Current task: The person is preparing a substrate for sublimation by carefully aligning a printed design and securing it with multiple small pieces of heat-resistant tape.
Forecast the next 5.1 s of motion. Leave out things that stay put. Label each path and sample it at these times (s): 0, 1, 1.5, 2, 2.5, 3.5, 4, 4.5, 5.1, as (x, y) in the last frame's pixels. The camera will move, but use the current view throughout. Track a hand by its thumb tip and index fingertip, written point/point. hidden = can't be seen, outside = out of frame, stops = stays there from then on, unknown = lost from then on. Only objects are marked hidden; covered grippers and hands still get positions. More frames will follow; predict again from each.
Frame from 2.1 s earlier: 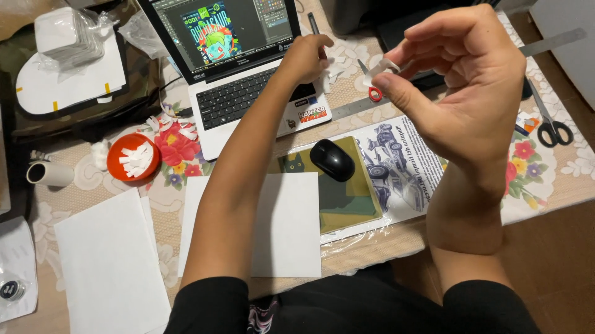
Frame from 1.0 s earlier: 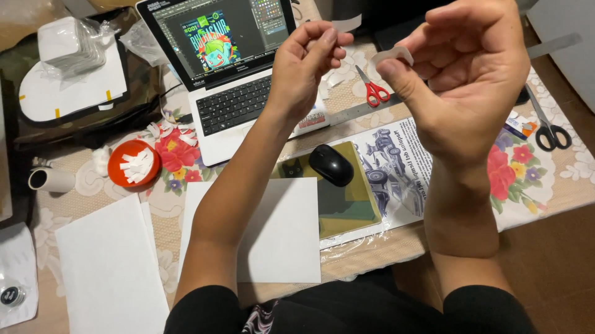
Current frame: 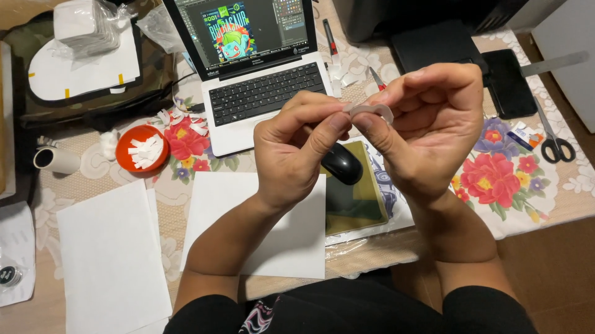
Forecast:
small translucent tape piece: (373, 109) (376, 114) (383, 117) (375, 118) (350, 110) (350, 105) (350, 116) (355, 116) (357, 116)
white tape backing strip: (351, 107) (358, 90) (363, 95) (372, 107) (361, 97) (356, 100) (347, 102) (356, 97) (361, 95)
left hand: (340, 121)/(346, 114) (348, 127)/(351, 121) (356, 139)/(355, 123) (345, 127)/(348, 129) (334, 126)/(336, 122) (338, 127)/(339, 122) (333, 123)/(333, 113) (337, 123)/(338, 112) (338, 121)/(337, 116)
right hand: (358, 115)/(413, 83) (362, 119)/(430, 90) (365, 121)/(438, 89) (353, 125)/(429, 75) (348, 125)/(381, 82) (352, 114)/(369, 99) (354, 115)/(358, 111) (357, 119)/(364, 110) (354, 121)/(364, 114)

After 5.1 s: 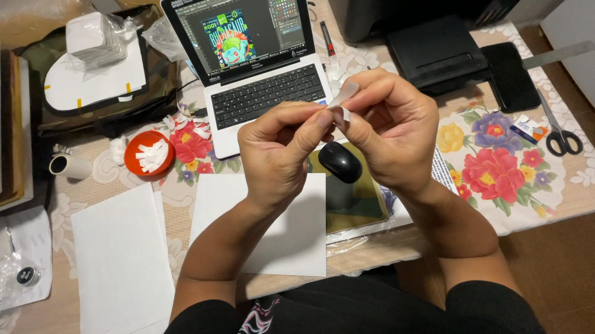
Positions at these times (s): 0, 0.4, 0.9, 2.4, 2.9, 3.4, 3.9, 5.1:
white tape backing strip: (345, 93) (347, 96) (349, 97) (358, 142) (341, 132) (337, 117) (355, 133) (350, 137)
left hand: (325, 119)/(324, 114) (323, 114)/(326, 111) (327, 118)/(323, 114) (345, 141)/(346, 138) (327, 137)/(330, 140) (319, 130)/(317, 136) (334, 137)/(334, 137) (330, 154)/(336, 139)
right hand: (338, 118)/(348, 111) (340, 113)/(373, 83) (337, 108)/(375, 84) (410, 79)/(369, 136) (358, 107)/(347, 125) (388, 171)/(325, 117) (387, 83)/(366, 136) (381, 91)/(356, 119)

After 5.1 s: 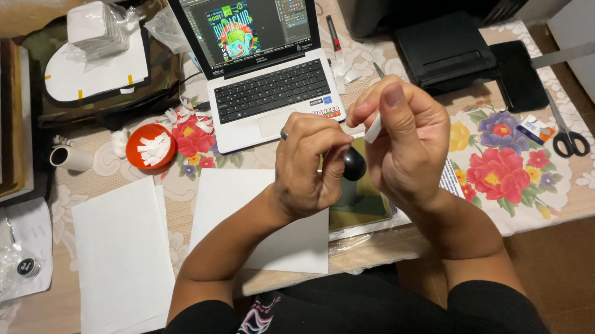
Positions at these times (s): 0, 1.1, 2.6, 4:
white tape backing strip: (359, 135) (355, 124) (331, 141) hidden
left hand: (339, 152)/(344, 137) (330, 143)/(327, 139) (309, 152)/(306, 159) (151, 135)/(152, 136)
right hand: (393, 88)/(366, 117) (443, 59)/(397, 80) (401, 95)/(349, 124) (289, 157)/(302, 149)

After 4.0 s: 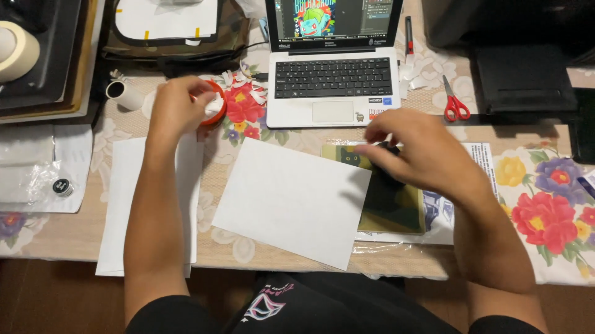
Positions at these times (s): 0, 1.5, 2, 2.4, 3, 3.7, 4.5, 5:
white paper sheet: (293, 201) (348, 57) (299, 42) (307, 50) (299, 53) (302, 52) (317, 50) (378, 44)
left hand: (212, 93)/(213, 94) (403, 219)/(401, 128) (359, 110)/(350, 99) (391, 128)/(385, 96) (402, 128)/(392, 98) (407, 130)/(393, 110) (406, 130)/(394, 109) (384, 108)/(378, 97)
right hand: (357, 150)/(370, 145) (409, 115)/(428, 79) (374, 126)/(403, 142) (417, 118)/(453, 145) (420, 119)/(452, 148) (423, 119)/(454, 142) (428, 121)/(466, 140) (417, 119)/(434, 139)

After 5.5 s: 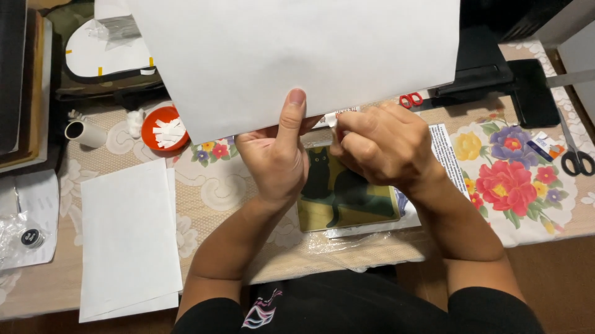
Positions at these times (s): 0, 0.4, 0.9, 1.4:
white paper sheet: (302, 42) (274, 45) (380, 53) (406, 67)
left hand: (298, 93)/(299, 131) (282, 92)/(268, 82) (303, 108)/(299, 107) (323, 119)/(319, 118)
right hand: (334, 140)/(348, 141) (319, 129)/(322, 104) (354, 115)/(362, 112) (402, 75)/(405, 82)

